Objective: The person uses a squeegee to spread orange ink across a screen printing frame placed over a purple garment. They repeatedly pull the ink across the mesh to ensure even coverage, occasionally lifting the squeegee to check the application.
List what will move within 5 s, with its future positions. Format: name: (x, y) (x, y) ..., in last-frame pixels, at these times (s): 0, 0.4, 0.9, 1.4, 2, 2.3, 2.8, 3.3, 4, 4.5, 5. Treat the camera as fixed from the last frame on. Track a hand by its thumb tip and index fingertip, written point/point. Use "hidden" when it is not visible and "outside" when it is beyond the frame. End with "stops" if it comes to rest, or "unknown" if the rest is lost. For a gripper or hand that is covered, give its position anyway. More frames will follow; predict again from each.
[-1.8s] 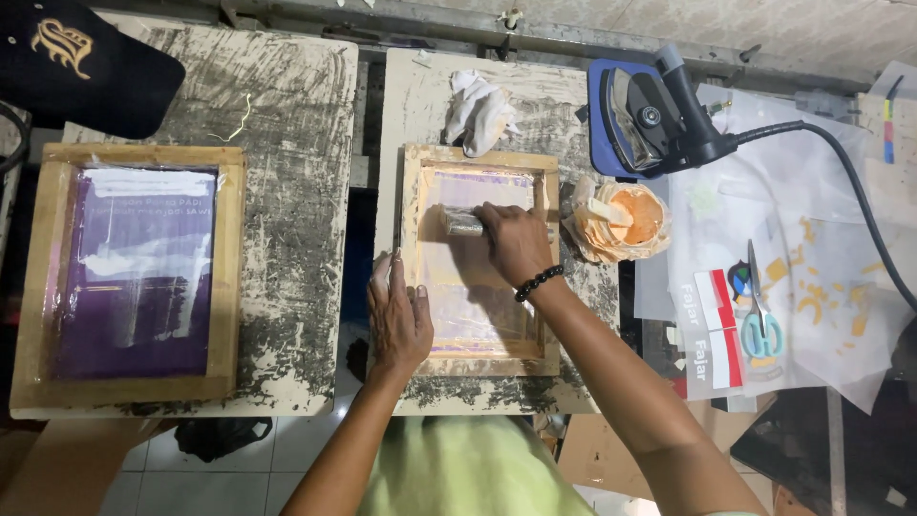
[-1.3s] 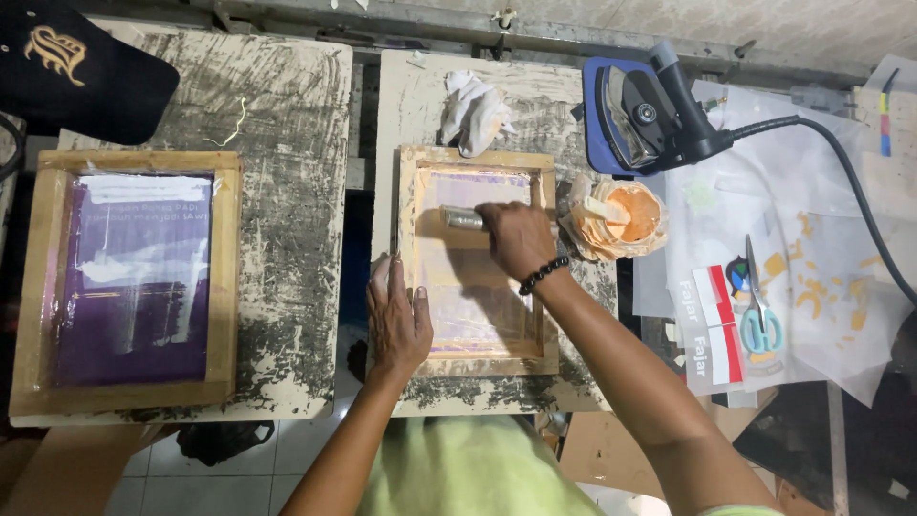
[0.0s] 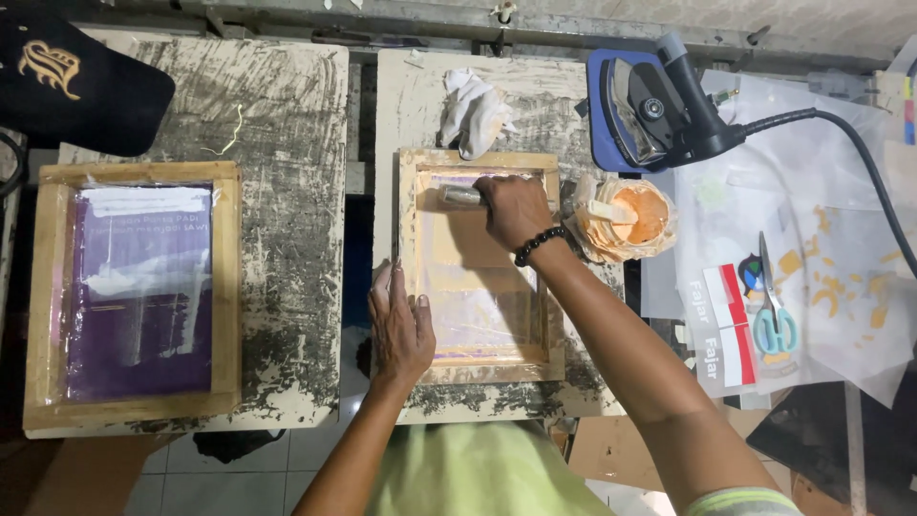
metal-handled squeegee: (477, 198) (480, 188) (524, 266) (554, 295) (578, 310) (577, 314) (578, 319) (578, 321) (573, 322) (574, 328) (574, 332)
left hand: (418, 295)/(400, 260) (424, 297)/(405, 263) (436, 221)/(433, 211) (436, 220)/(431, 221) (420, 223)/(415, 220) (421, 218)/(426, 217) (400, 228)/(406, 218) (379, 208)/(390, 201) (382, 214)/(398, 186) (378, 218)/(389, 173) (433, 252)/(444, 219)
right hand: (492, 207)/(486, 206) (500, 202)/(496, 198) (522, 287)/(525, 264) (559, 315)/(554, 297) (579, 332)/(578, 313) (581, 335)/(578, 319) (577, 339)/(578, 328) (577, 341)/(576, 322) (574, 340)/(570, 321) (574, 346)/(571, 324) (577, 350)/(574, 335)

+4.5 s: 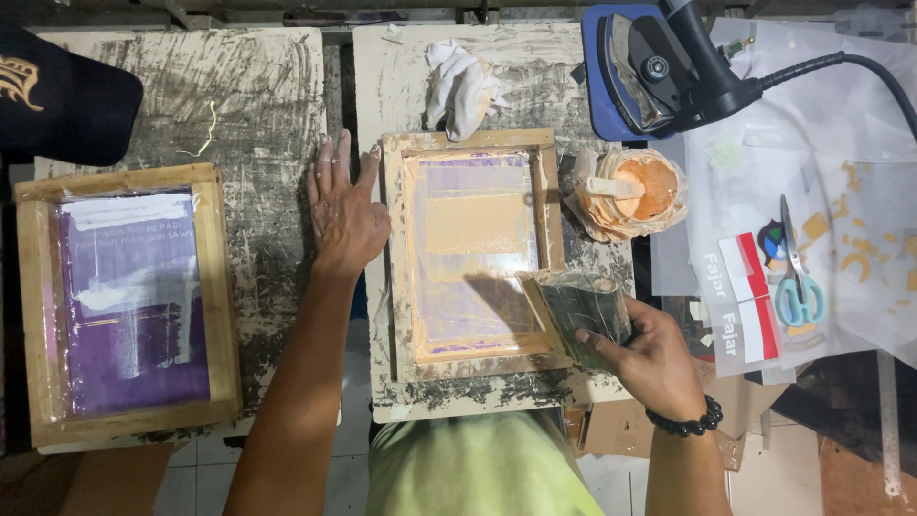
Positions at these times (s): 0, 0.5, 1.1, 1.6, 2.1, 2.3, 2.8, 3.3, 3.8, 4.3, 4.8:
metal-handled squeegee: (580, 318) (580, 322) (590, 324) (537, 268) (476, 189) (468, 199) (480, 181) (475, 262) (476, 256) (475, 174) (477, 251)
left hand: (369, 211)/(376, 161) (429, 243)/(438, 206) (429, 247)/(441, 212) (428, 303)/(421, 278) (433, 321)/(429, 295) (434, 321)/(430, 294) (435, 321)/(430, 294) (428, 320)/(422, 293) (431, 322)/(421, 295) (427, 320)/(421, 291) (423, 338)/(413, 304)
right hand: (581, 337)/(577, 313) (584, 341)/(581, 325) (595, 341)/(593, 323) (546, 294)/(544, 269) (492, 203)/(482, 191) (479, 205)/(466, 194) (496, 188)/(491, 187) (490, 264)/(482, 265) (486, 255)/(475, 249) (492, 191)/(484, 182) (500, 254)/(477, 249)

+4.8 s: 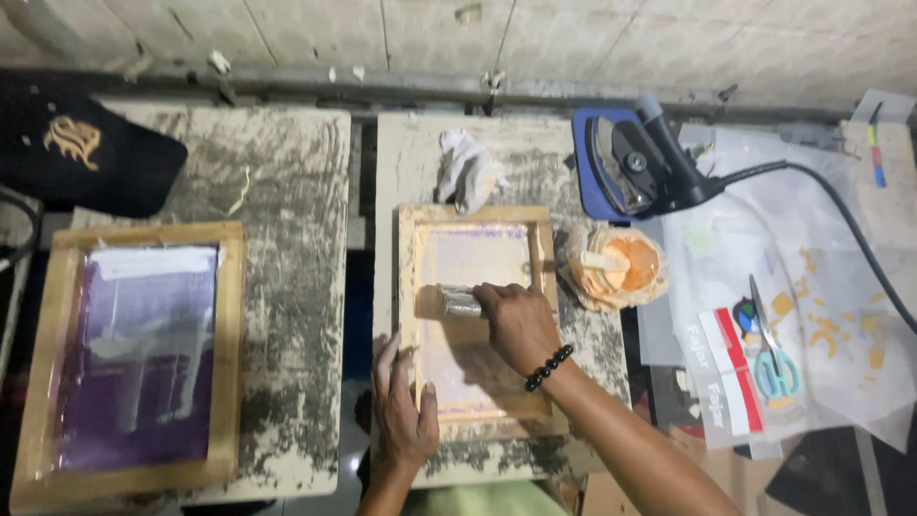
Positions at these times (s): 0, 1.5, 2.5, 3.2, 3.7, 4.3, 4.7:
metal-handled squeegee: (477, 302) (485, 260) (481, 273) (470, 321) (468, 234) (481, 331) (471, 308)
left hand: (425, 384)/(416, 351) (419, 368)/(413, 340) (422, 369)/(412, 337) (422, 368)/(411, 340) (420, 368)/(410, 337) stops
right hand: (499, 307)/(477, 301) (505, 279)/(506, 269) (498, 267)/(482, 265) (475, 318)/(464, 304) (490, 240)/(473, 240) (490, 331)/(488, 334) (477, 312)/(465, 304)

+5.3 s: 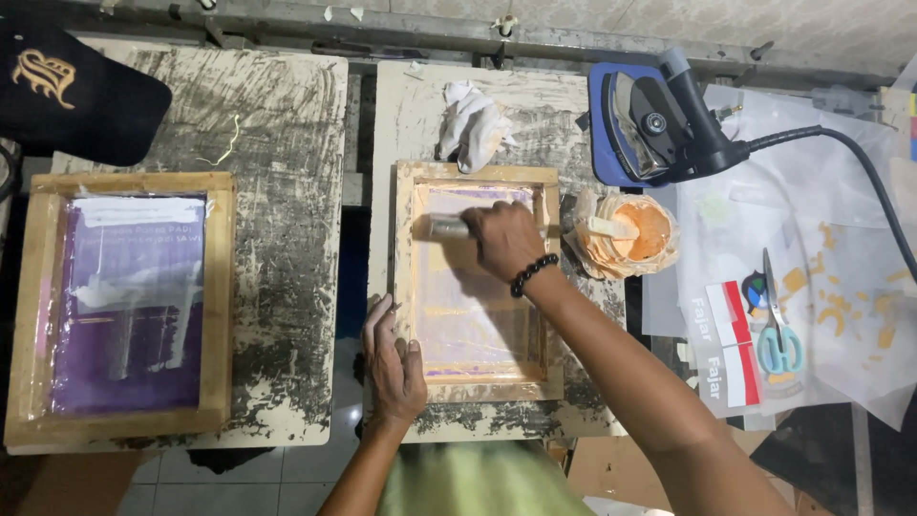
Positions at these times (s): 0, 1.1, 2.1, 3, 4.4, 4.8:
metal-handled squeegee: (467, 226) (477, 206) (479, 247) (475, 223) (469, 257) (479, 253)
right hand: (490, 223)/(473, 221) (493, 219)/(489, 218) (477, 257)/(467, 247) (484, 230)/(479, 233) (478, 265)/(472, 263) (486, 262)/(475, 253)

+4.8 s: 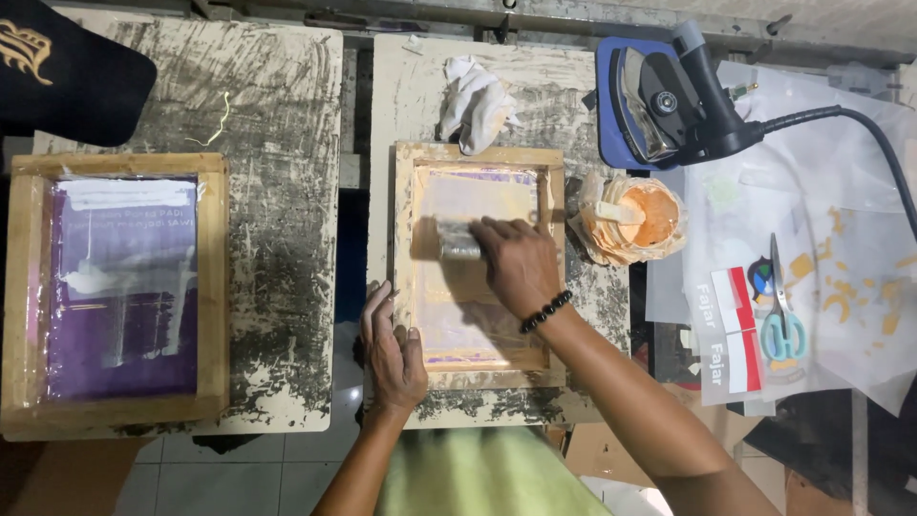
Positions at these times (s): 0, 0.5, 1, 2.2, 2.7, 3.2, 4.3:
metal-handled squeegee: (477, 241) (476, 217) (499, 289) (517, 317) (518, 324) (520, 325) (530, 312)
left hand: (408, 329)/(400, 299) (403, 327)/(399, 296) (404, 330)/(398, 290) (435, 301)/(425, 278) (424, 316)/(464, 293) (434, 314)/(477, 295) (412, 350)/(416, 280)
right hand: (485, 250)/(473, 241) (493, 228)/(487, 225) (507, 280)/(504, 247) (530, 314)/(522, 276) (534, 319)/(526, 282) (533, 317)/(523, 284) (551, 309)/(543, 280)

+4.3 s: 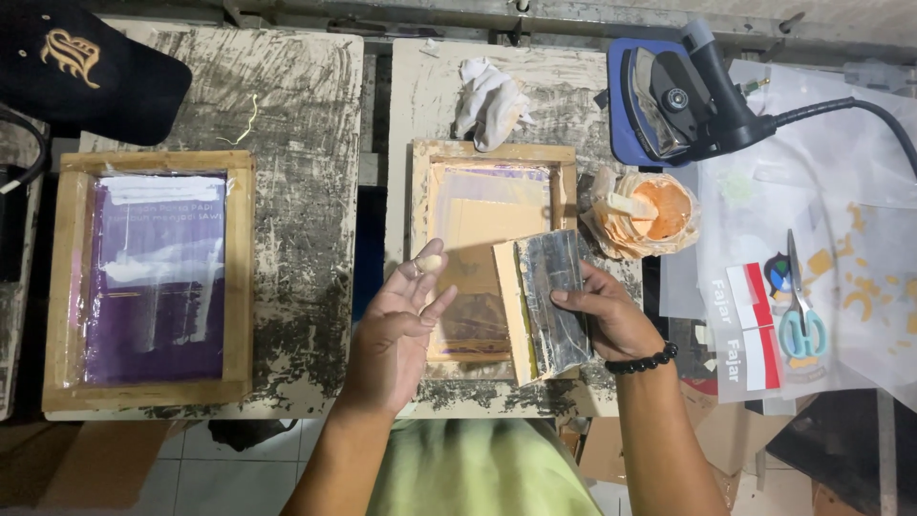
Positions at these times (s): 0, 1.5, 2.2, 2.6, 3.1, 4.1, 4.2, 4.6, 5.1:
metal-handled squeegee: (545, 305) (566, 311) (564, 320) (567, 327) (565, 328) (497, 208) (493, 201) (484, 215) (492, 226)
left hand: (431, 329)/(436, 263) (411, 241)/(419, 202) (407, 247)/(416, 208) (401, 240)/(409, 197) (404, 241)/(417, 200) (423, 332)/(409, 299) (428, 338)/(409, 304) (428, 336)/(407, 301) (432, 329)/(403, 293)
right hand: (566, 302)/(558, 274) (576, 305)/(567, 268) (578, 315)/(569, 282) (580, 320)/(569, 287) (588, 321)/(579, 293) (515, 225)/(516, 204) (514, 205)/(508, 211) (496, 217)/(486, 216) (501, 225)/(489, 216)

